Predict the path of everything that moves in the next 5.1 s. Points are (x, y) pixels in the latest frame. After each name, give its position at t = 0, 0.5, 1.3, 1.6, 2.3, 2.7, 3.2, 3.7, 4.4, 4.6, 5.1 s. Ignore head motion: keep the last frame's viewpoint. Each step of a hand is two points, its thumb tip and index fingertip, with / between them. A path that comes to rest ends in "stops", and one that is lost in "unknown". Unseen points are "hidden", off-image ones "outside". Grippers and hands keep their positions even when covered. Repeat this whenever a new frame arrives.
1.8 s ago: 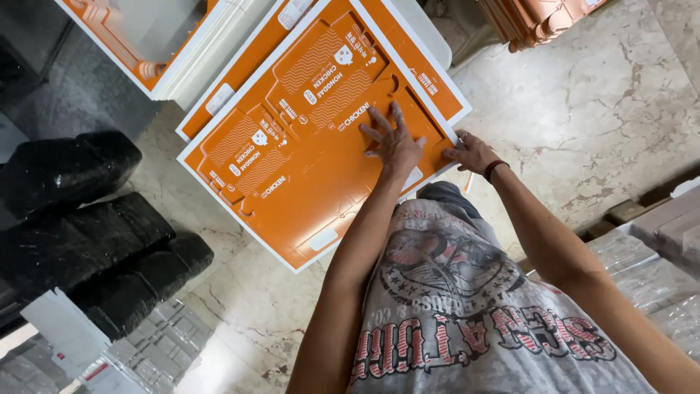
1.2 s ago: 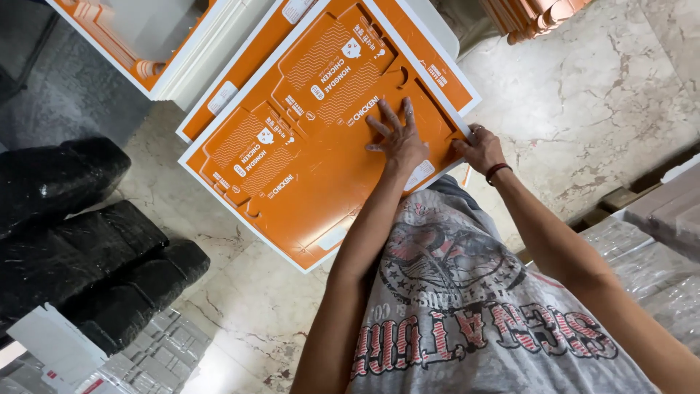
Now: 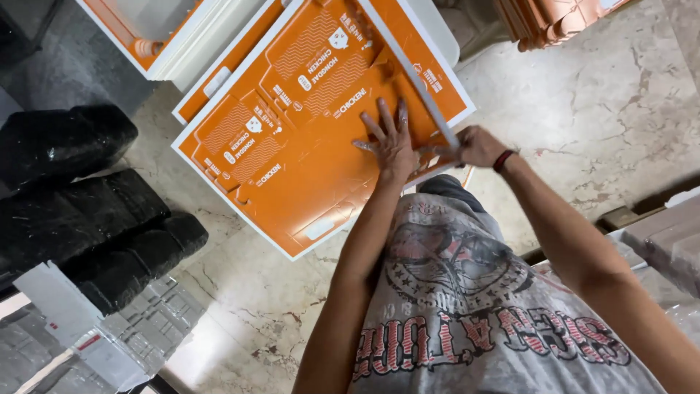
stack of orange die-cut box sheets with white border: (313, 126) (324, 128) (331, 130) (329, 132) (330, 134) (325, 136) (330, 136) (325, 133) (328, 139) (324, 138) (322, 134)
left hand: (420, 151)/(400, 102) (364, 184)/(394, 164) (364, 190)/(403, 165) (359, 175)/(400, 164) (363, 192)/(382, 147) (354, 185)/(382, 145) (344, 161)/(384, 146) (345, 161)/(384, 145) (361, 174)/(368, 154) (370, 194)/(371, 159) (447, 173)/(438, 158)
right hand: (454, 157)/(458, 163) (389, 184)/(396, 196) (391, 177)/(392, 201) (387, 183)/(389, 202) (350, 204)/(357, 185) (353, 202)/(358, 216) (358, 196)/(361, 189) (349, 198)/(352, 192) (410, 170)/(414, 171) (454, 135)/(467, 140) (459, 133)/(467, 114)

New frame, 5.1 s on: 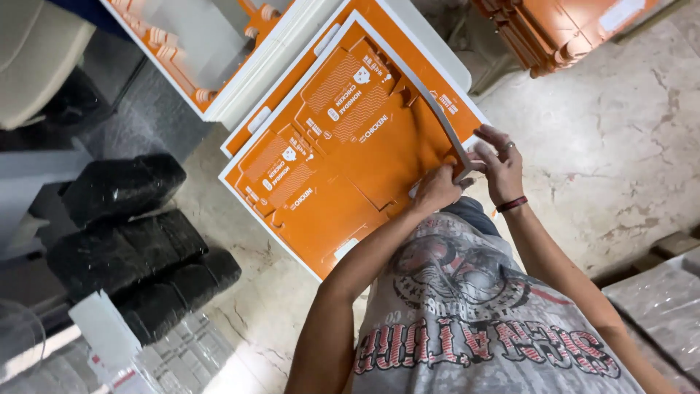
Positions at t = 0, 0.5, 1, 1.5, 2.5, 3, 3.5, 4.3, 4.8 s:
stack of orange die-cut box sheets with white border: (350, 153) (345, 164) (321, 170) (316, 169) (326, 163) (348, 161) (346, 152) (378, 168) (381, 184)
left hand: (470, 182)/(461, 171) (452, 205)/(431, 215) (389, 235)/(385, 222) (359, 256)/(352, 240) (371, 244)/(364, 238) (471, 198)/(461, 164) (305, 251)/(302, 253) (286, 170)/(259, 156) (331, 134)/(317, 124)
right hand: (478, 143)/(484, 126) (447, 161)/(450, 171) (437, 160)/(446, 175) (436, 155)/(448, 165) (449, 148)/(460, 161) (490, 151)/(475, 158) (456, 173)/(441, 186) (441, 204)/(437, 214) (450, 208)/(447, 214)

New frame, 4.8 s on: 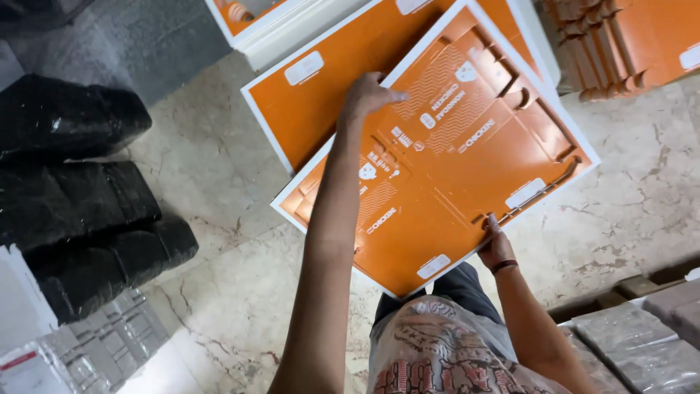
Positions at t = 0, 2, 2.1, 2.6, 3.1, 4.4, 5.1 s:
stack of orange die-cut box sheets with white border: (433, 170) (401, 161) (403, 160) (409, 147) (410, 123) (400, 131) (400, 128)
left hand: (409, 95)/(384, 82) (332, 276)/(333, 261) (325, 275)/(314, 258) (333, 264)/(332, 252) (345, 225)/(310, 228) (488, 157)/(457, 98) (427, 169)/(426, 134)
right hand: (491, 212)/(486, 217) (434, 130)/(451, 97) (510, 139)/(552, 128) (559, 163)/(559, 160) (559, 129)/(564, 138) (570, 141)/(586, 167) (504, 174)/(500, 186)

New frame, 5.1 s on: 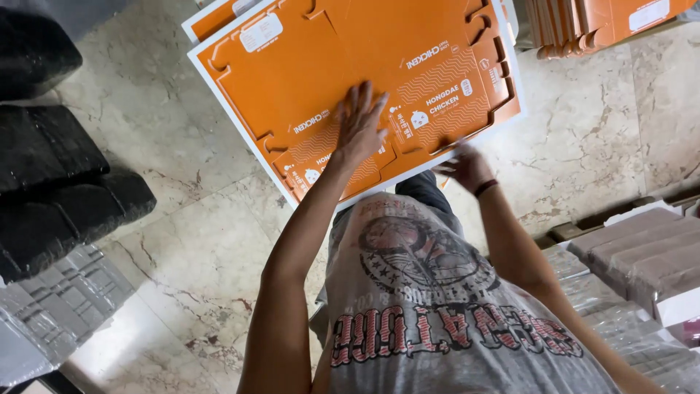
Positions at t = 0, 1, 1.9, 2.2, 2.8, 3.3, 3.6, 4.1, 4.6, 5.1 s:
stack of orange die-cut box sheets with white border: (361, 85) (373, 88) (364, 99) (373, 94) (369, 87) (369, 80) (370, 84) (374, 83) (362, 86) (358, 81)
left hand: (386, 128)/(386, 92) (347, 144)/(352, 124) (366, 145)/(360, 111) (412, 135)/(384, 145) (354, 120)/(345, 122) (357, 102)/(300, 75) (351, 107)/(300, 75) (357, 108)/(303, 73) (340, 129)/(331, 110) (387, 219)/(365, 214)
right hand: (457, 135)/(454, 146) (424, 152)/(423, 150) (402, 143)/(405, 141) (408, 178)/(411, 191) (376, 108)/(391, 124) (379, 99)/(379, 125) (380, 97)/(382, 121) (379, 97)/(394, 127) (369, 100)/(374, 130) (370, 103)/(375, 129)

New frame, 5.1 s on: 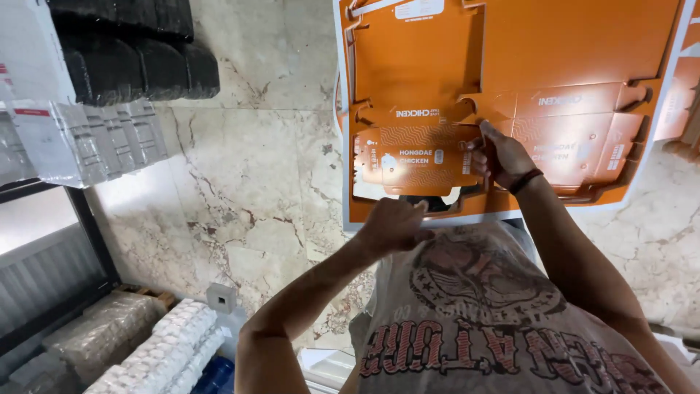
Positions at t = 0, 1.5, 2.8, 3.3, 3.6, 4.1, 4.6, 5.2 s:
left hand: (438, 236)/(418, 218) (375, 65)/(362, 52) (367, 184)/(366, 173) (443, 154)/(440, 157) (492, 137)/(477, 141) (489, 123)/(472, 146) (478, 125)/(500, 142) (478, 113)/(503, 138)
right hand: (484, 120)/(473, 147) (473, 122)/(473, 151) (475, 124)/(477, 146) (465, 136)/(475, 154) (489, 140)/(485, 162) (497, 133)/(504, 155) (495, 113)/(512, 135) (501, 126)/(509, 134)

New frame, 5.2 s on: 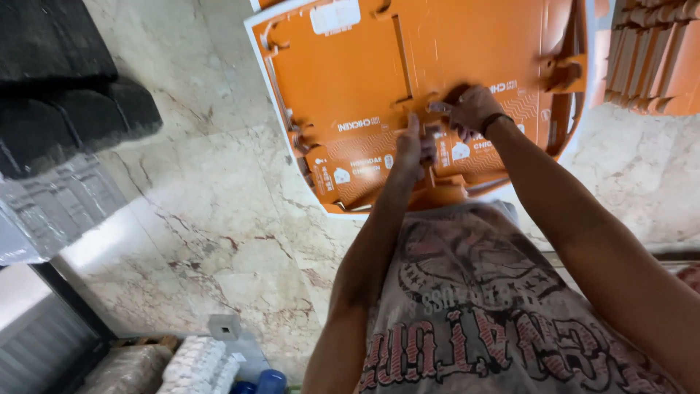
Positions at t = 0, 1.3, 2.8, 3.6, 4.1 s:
left hand: (412, 108)/(441, 127) (434, 139)/(424, 138) outside (407, 58)/(417, 12) (389, 233)/(398, 211)
right hand: (436, 118)/(445, 124) (426, 105)/(447, 125) (455, 182)/(450, 185) (453, 185)/(445, 182) (448, 203)/(440, 196)

